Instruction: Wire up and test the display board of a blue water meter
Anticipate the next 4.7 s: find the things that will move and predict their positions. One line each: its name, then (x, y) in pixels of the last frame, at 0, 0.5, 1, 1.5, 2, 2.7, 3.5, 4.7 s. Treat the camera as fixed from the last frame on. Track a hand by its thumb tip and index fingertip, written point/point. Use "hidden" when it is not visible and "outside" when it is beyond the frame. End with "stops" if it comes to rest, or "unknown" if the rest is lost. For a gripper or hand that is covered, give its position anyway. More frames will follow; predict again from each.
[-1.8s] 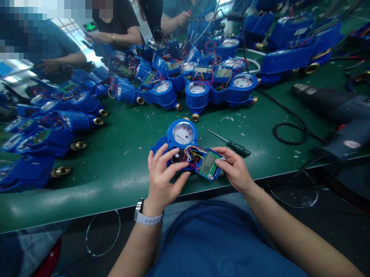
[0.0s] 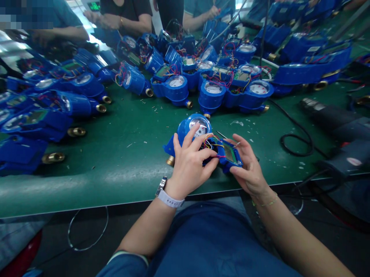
LCD display board in blue holder: (230, 155) (230, 155) (232, 161) (230, 162) (230, 153) (231, 156) (230, 162) (230, 161)
left hand: (215, 156)/(216, 159) (211, 152)/(215, 154) (217, 169)/(214, 159) (217, 164)/(217, 162) (210, 153)/(215, 150) (217, 146)/(215, 147) (215, 152)/(213, 152) (215, 158)/(218, 161)
right hand: (229, 167)/(234, 136) (225, 167)/(235, 137) (222, 174)/(241, 143) (221, 175)/(239, 145) (234, 146)/(228, 134) (238, 145)/(227, 143) (235, 155)/(225, 143) (233, 166)/(229, 142)

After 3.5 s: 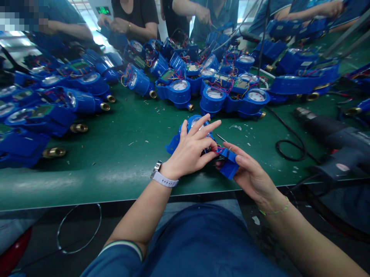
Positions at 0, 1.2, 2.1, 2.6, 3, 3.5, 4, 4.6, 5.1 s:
blue water meter body: (192, 132) (194, 134) (195, 134) (197, 136) (199, 136) stops
LCD display board in blue holder: (228, 162) (230, 160) (230, 161) (231, 157) (234, 151) (234, 153) (233, 160) (239, 136) (239, 136)
left hand: (215, 152)/(213, 153) (215, 158)/(217, 160) (213, 159)/(214, 163) (226, 159)/(219, 157) (220, 159)/(216, 163) (210, 169)/(210, 170) (212, 177)/(213, 179) (211, 166)/(214, 167) (210, 149)/(211, 152)
right hand: (233, 155)/(224, 145) (231, 165)/(228, 144) (229, 164)/(224, 144) (233, 151)/(223, 144) (229, 156)/(233, 139) (219, 168)/(238, 138) (218, 174)/(238, 145) (225, 166)/(237, 142) unknown

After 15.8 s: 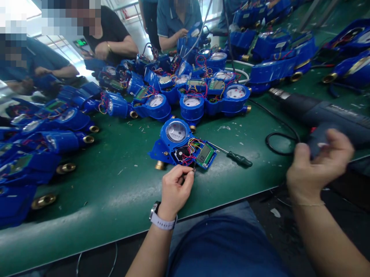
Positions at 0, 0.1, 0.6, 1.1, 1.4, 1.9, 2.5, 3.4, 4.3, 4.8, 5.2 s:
right hand: (295, 145)/(328, 130) (249, 157)/(249, 151) (195, 172)/(194, 173) (198, 168)/(197, 174) (195, 173)/(194, 172) (197, 167)/(188, 165) (195, 167)/(192, 170) (204, 166)/(201, 162) (192, 167)/(191, 167) (191, 166)/(191, 172) (204, 165)/(206, 171)

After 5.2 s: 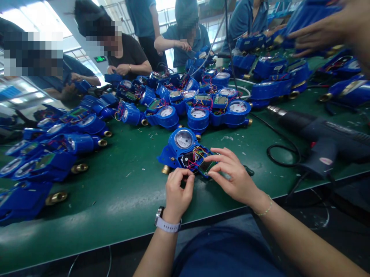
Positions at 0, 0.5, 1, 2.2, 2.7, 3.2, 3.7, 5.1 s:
left hand: (192, 175)/(193, 178) (190, 173)/(189, 168) (190, 174)/(185, 166) (194, 175)/(174, 157) (192, 175)/(175, 157) (194, 173)/(174, 155) (196, 175)/(178, 155) (196, 173)/(197, 174)
right hand: (209, 170)/(211, 175) (196, 174)/(193, 173) (202, 167)/(200, 171) (202, 169)/(200, 178) (200, 172)/(199, 178) (198, 170)/(197, 176) (203, 171)/(201, 177) (217, 171)/(217, 156)

